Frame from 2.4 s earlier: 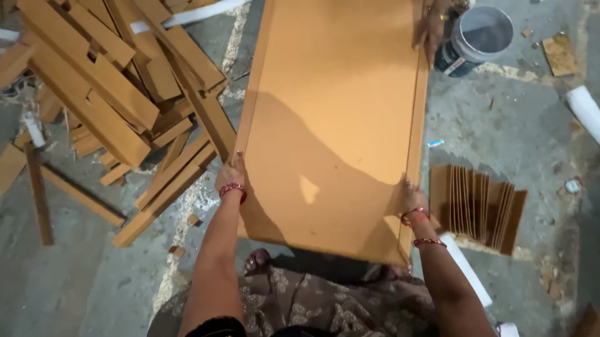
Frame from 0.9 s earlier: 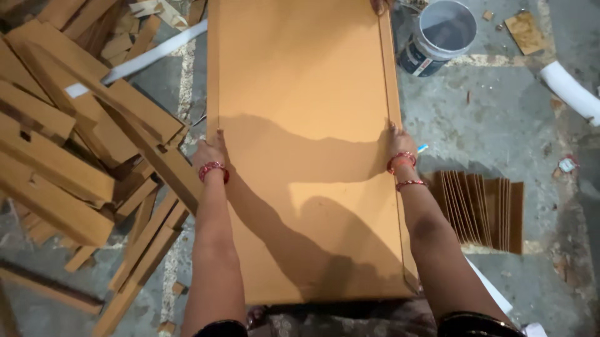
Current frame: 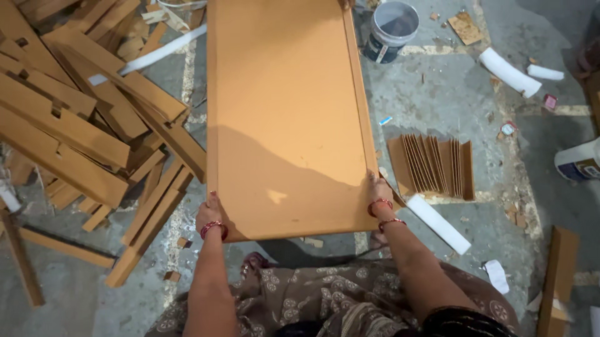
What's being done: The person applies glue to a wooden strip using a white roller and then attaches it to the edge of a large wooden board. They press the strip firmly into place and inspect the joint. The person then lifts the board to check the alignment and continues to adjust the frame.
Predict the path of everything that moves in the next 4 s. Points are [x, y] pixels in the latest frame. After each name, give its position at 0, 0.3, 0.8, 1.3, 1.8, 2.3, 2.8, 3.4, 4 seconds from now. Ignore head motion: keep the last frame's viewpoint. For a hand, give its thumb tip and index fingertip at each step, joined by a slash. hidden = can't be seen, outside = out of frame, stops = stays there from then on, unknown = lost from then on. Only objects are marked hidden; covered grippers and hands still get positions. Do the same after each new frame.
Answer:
large tan board with edge strips: [289, 112] [283, 118] [285, 123] [287, 127] [286, 120] [288, 116] [284, 121] [282, 129] [284, 131]
left hand: [213, 192]/[209, 203] [215, 180]/[206, 192] [210, 178]/[209, 189] [210, 174]/[208, 188] [211, 123]/[208, 146] [216, 109]/[211, 125] [213, 135]/[209, 155] [203, 197]/[202, 215] [214, 191]/[204, 205]
right hand: [372, 169]/[376, 181] [369, 173]/[370, 184] [369, 175]/[371, 188] [367, 159]/[372, 170] [364, 115]/[365, 128] [363, 102]/[366, 116] [361, 123]/[363, 134] [367, 175]/[371, 188] [364, 179]/[367, 187]

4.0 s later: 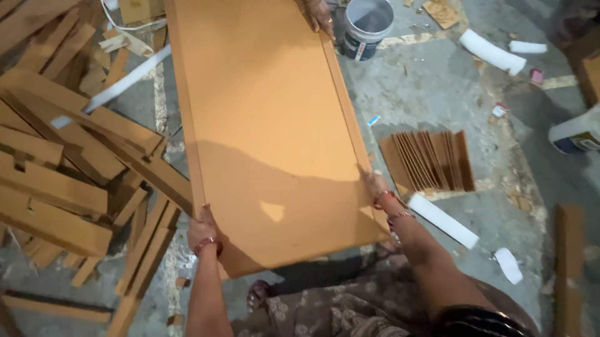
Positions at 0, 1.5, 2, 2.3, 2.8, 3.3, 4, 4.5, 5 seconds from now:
large tan board with edge strips: [270, 129] [274, 117] [274, 111] [277, 118] [270, 121] [275, 119] [275, 106] [278, 107] [273, 108]
left hand: [207, 205]/[200, 220] [193, 125]/[190, 142] [187, 109]/[189, 132] [195, 123]/[190, 141] [196, 200]/[200, 214] [203, 212]/[202, 224] [189, 118]/[191, 139] [184, 99]/[190, 118] [192, 120]/[190, 139]
right hand: [360, 167]/[364, 174] [355, 97]/[355, 108] [356, 81]/[362, 98] [354, 94]/[359, 101] [363, 152]/[368, 165] [367, 170]/[373, 171] [357, 88]/[360, 100] [356, 72]/[363, 90] [356, 88]/[364, 98]

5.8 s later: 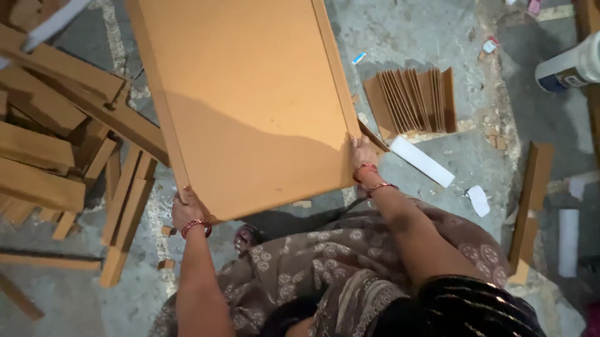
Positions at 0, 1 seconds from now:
large tan board with edge strips: [246, 82] [250, 57]
left hand: [188, 187]/[179, 193] [172, 84]/[168, 106]
right hand: [351, 136]/[362, 138] [340, 44]/[343, 58]

